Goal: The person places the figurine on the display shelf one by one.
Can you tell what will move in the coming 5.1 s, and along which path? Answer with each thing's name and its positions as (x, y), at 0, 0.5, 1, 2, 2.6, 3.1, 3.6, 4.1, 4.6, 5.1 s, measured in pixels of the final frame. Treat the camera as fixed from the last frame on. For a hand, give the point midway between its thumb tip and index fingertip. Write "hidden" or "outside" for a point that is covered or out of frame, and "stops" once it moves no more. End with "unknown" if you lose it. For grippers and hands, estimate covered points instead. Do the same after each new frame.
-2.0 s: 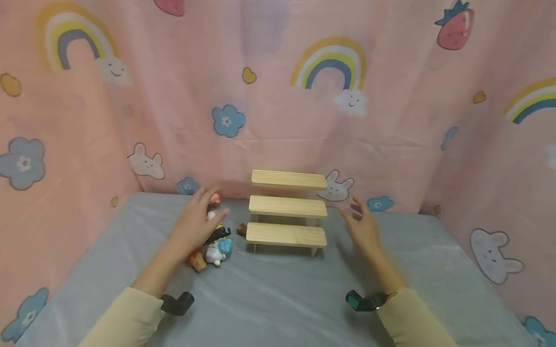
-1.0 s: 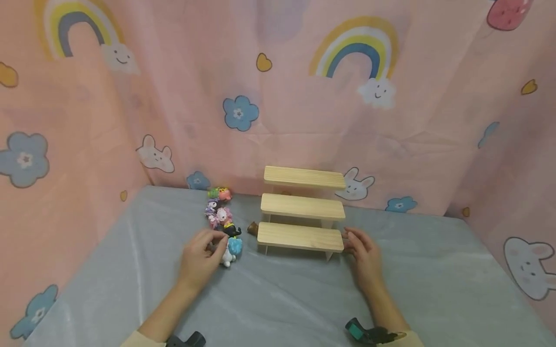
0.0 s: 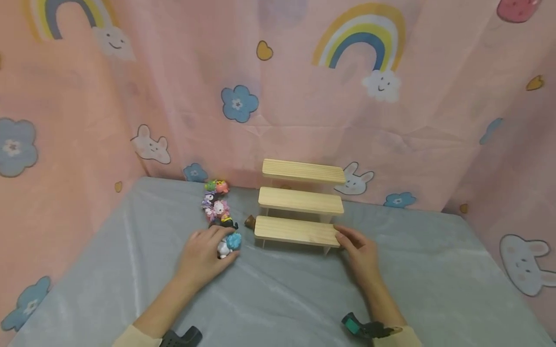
yellow figurine with white and blue hood: (229, 245) (229, 241) (229, 231) (237, 241) (245, 243) (246, 248) (248, 248) (244, 248) (244, 235) (286, 218)
left hand: (246, 241) (245, 238) (243, 228) (253, 237) (255, 240) (254, 246) (258, 243) (255, 245) (257, 235) (297, 218)

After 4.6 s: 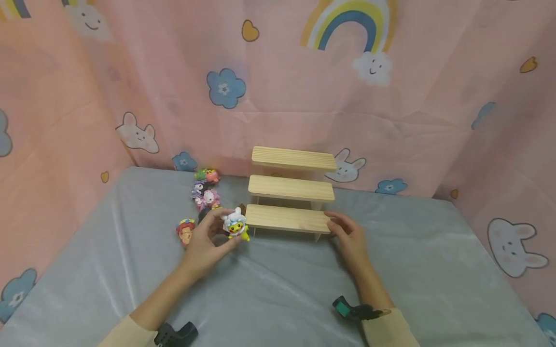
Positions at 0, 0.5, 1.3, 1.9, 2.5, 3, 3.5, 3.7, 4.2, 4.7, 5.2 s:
yellow figurine with white and blue hood: (235, 226) (277, 207) (315, 211) stops
yellow figurine with black hood: (206, 214) (206, 214) (206, 214) (206, 214) (206, 214) (213, 215) (214, 218) (214, 218) (215, 215) (218, 225) (218, 225)
left hand: (247, 225) (287, 208) (328, 212) (316, 206) (246, 199) (231, 214) (226, 216) (226, 216) (230, 211) (236, 218) (235, 224)

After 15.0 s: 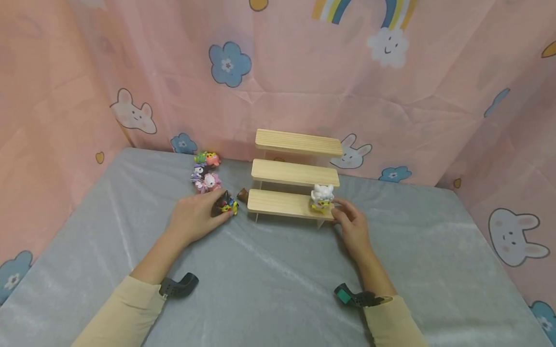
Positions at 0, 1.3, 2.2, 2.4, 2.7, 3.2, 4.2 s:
left hand: (238, 207) (237, 207) (237, 202) (237, 200) (236, 195) (236, 194) (241, 194)

